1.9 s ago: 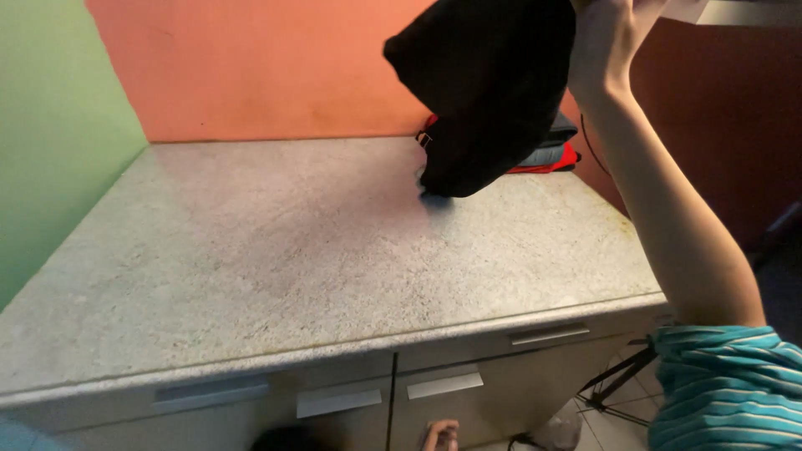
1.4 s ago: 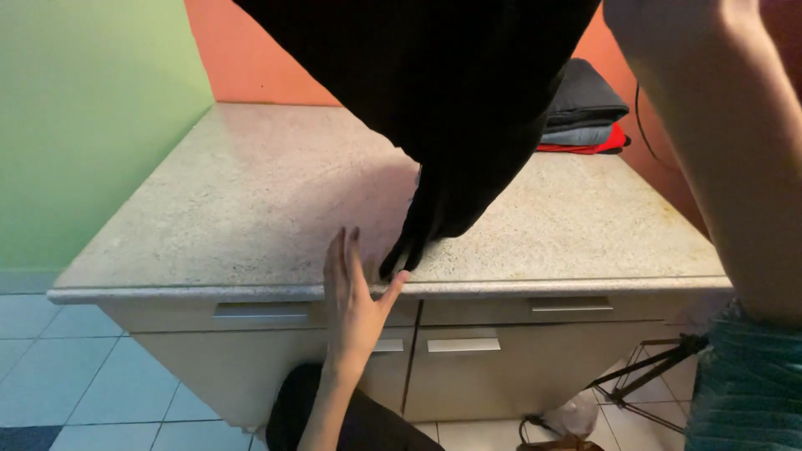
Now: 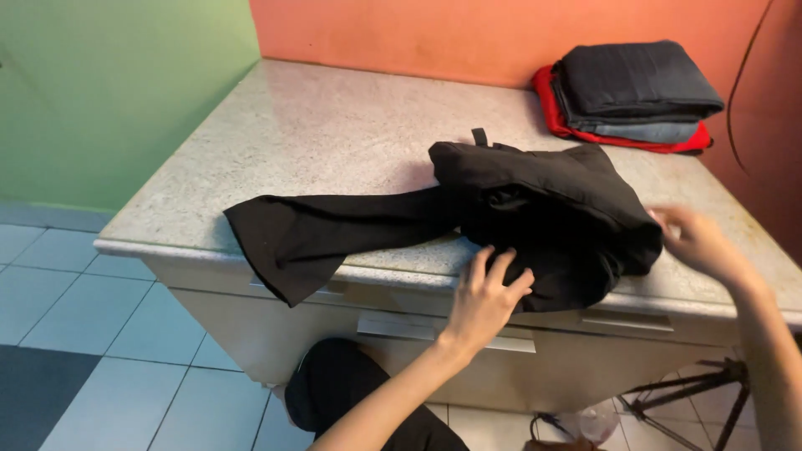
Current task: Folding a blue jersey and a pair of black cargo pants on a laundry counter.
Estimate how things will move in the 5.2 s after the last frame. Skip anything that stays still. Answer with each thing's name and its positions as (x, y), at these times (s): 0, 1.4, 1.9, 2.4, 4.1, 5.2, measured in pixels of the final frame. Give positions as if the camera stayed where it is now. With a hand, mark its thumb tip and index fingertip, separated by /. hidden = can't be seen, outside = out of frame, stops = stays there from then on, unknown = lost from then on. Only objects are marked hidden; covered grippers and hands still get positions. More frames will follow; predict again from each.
black cargo pants: (520, 219) (352, 318) (475, 222) (432, 190) (455, 216) (494, 208)
left hand: (515, 282)/(528, 274) (175, 331)/(182, 299) unknown
right hand: (653, 212)/(651, 224) (467, 336)/(457, 308) (608, 86)/(623, 127) (639, 84)/(661, 118) (760, 221)/(756, 210) (704, 80)/(741, 50)

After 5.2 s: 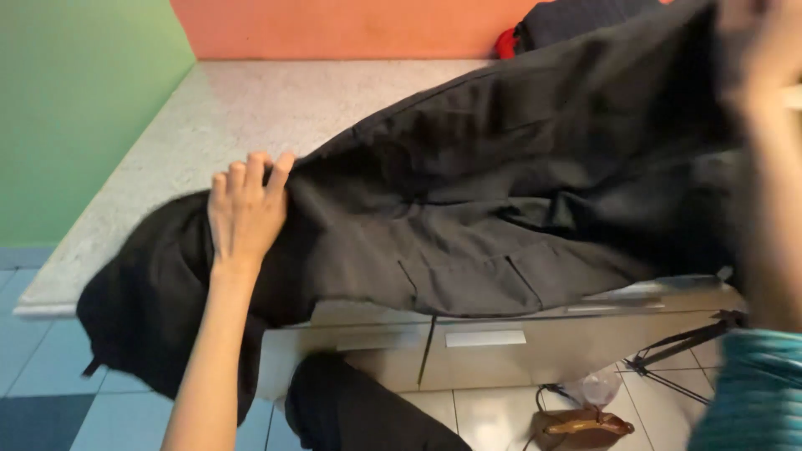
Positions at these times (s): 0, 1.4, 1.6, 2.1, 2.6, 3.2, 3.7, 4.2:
black cargo pants: (464, 200) (521, 205) (516, 205) (525, 207) (515, 196) (523, 211) (527, 191) (519, 184)
left hand: (274, 173)/(288, 158) (231, 269)/(210, 250) (135, 236)/(121, 265) (266, 194)/(235, 166) (215, 252)/(218, 215) (309, 210)/(301, 188) (272, 177)/(256, 164) (428, 195)/(421, 167)
right hand: (675, 28)/outside (579, 155)/(573, 143) (580, 154)/(572, 143) (572, 156)/(569, 145) (569, 142)/(574, 128) (556, 132)/(552, 127) (525, 150)/(517, 131) (506, 151)/(507, 127)

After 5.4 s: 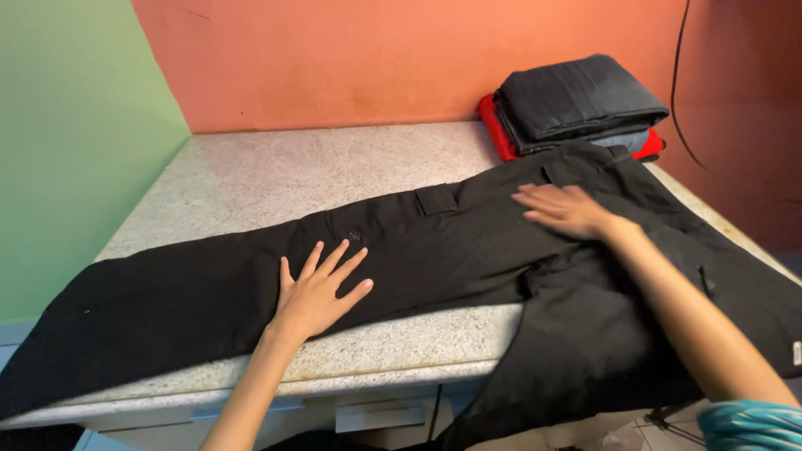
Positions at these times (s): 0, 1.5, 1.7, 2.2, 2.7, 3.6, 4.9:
black cargo pants: (476, 257) (462, 266) (457, 266) (425, 271) (455, 272) (438, 269) (450, 256)
left hand: (371, 283)/(364, 253) (393, 224)/(377, 211) (377, 224)/(367, 209) (508, 216)/(489, 172) (460, 210)/(447, 191) (296, 271)/(288, 244) (239, 240)/(206, 231)
right hand: (524, 212)/(513, 196) (492, 201)/(482, 181) (554, 173)/(555, 161) (538, 192)/(539, 175) (545, 168)/(548, 142) (544, 177)/(544, 165) (524, 216)/(519, 195)

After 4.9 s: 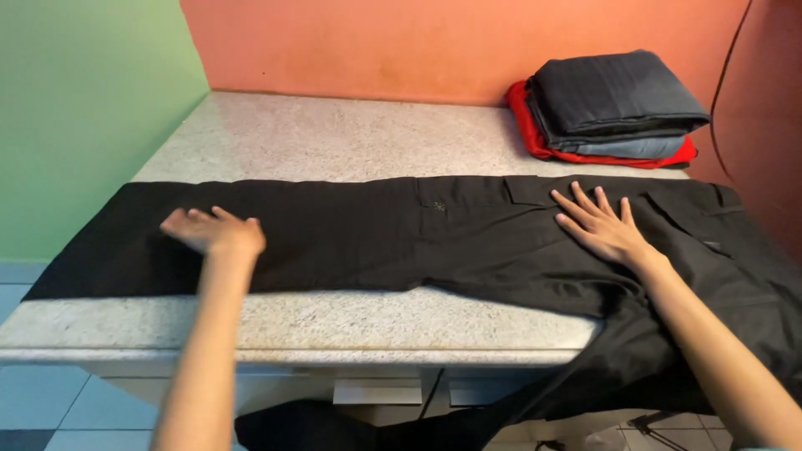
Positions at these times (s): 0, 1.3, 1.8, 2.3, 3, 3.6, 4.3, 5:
black cargo pants: (476, 251) (478, 259) (514, 272) (517, 244) (505, 246) (476, 223) (505, 246) (510, 292)
left hand: (261, 210)/(228, 197) (146, 205)/(132, 196) (282, 163)/(267, 144) (516, 272)/(525, 253) (446, 201)/(447, 174) (531, 263)/(515, 237) (555, 258)/(563, 241) (332, 382)/(286, 426)
right hand: (557, 218)/(553, 195) (538, 268)/(515, 237) (627, 224)/(624, 206) (603, 193)/(607, 160) (530, 234)/(513, 214) (636, 218)/(650, 204) (605, 266)/(598, 237) (616, 249)/(606, 220)

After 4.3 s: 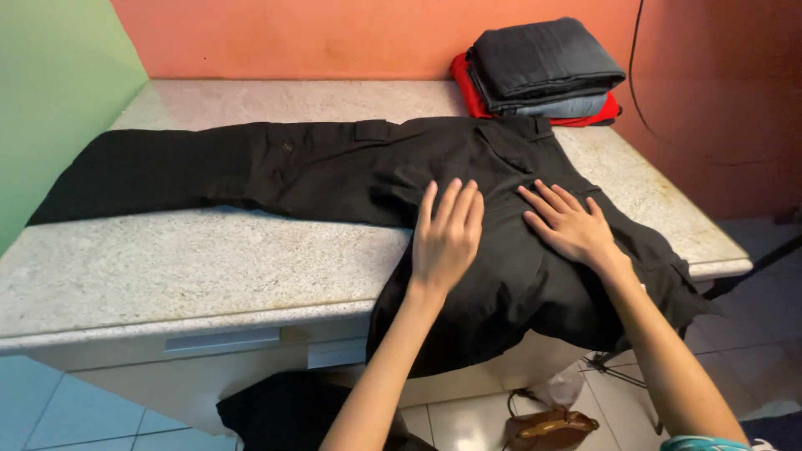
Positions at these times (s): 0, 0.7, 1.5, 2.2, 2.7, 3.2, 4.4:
black cargo pants: (439, 207) (439, 242) (407, 233) (402, 233) (408, 239) (436, 222) (366, 259)
left hand: (476, 210)/(481, 194) (287, 336)/(248, 377) (301, 198)/(269, 225) (289, 201)/(266, 225) (193, 416)/(194, 400) outside outside
right hand: (526, 217)/(521, 193) (533, 201)/(527, 178) (503, 162)/(509, 122) (578, 213)/(572, 185) (581, 218)/(572, 192) stops

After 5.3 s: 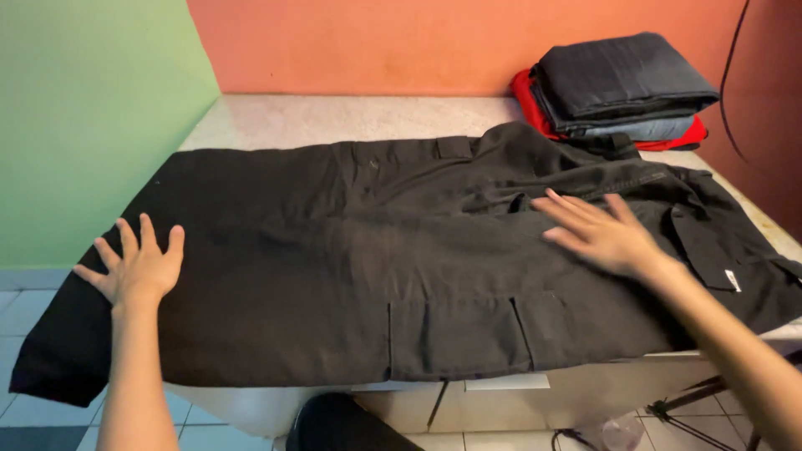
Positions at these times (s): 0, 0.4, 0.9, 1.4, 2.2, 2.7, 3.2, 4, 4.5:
black cargo pants: (407, 251) (410, 242) (415, 236) (413, 244) (421, 247) (429, 226) (437, 207) (444, 229) (444, 242)
left hand: (173, 225)/(137, 215) (216, 195)/(156, 177) (359, 261)/(357, 234) unknown
right hand: (556, 231)/(544, 201) (615, 213)/(606, 187) (617, 210)/(608, 185) (607, 219)/(597, 182) (758, 341)/(722, 295) unknown

